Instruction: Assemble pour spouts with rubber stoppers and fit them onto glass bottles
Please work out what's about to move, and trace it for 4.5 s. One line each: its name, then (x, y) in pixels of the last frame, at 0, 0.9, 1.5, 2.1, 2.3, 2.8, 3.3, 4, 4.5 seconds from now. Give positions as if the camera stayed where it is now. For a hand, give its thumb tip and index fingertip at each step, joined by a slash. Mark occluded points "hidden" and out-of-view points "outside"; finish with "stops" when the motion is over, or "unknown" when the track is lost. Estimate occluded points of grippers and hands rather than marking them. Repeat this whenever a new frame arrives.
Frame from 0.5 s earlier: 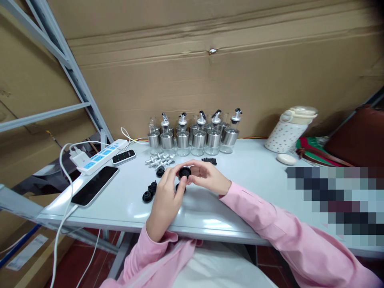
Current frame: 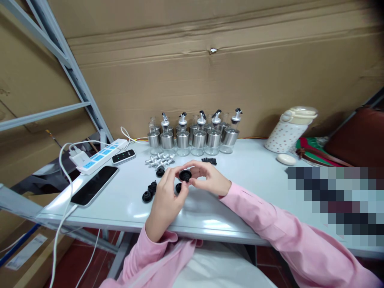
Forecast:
left hand: (183, 182)/(186, 170) (184, 185)/(185, 183) (184, 187)/(182, 188) (181, 187)/(180, 188) (182, 181)/(182, 184) (180, 176)/(181, 184) (183, 177)/(181, 184) (183, 177)/(182, 177) (185, 178)/(181, 173)
right hand: (189, 183)/(181, 172) (192, 185)/(185, 176) (193, 189)/(188, 179) (191, 188)/(187, 179) (186, 184)/(185, 175) (185, 185)/(178, 172) (187, 176)/(179, 173) (187, 174)/(179, 169) (188, 177)/(181, 168)

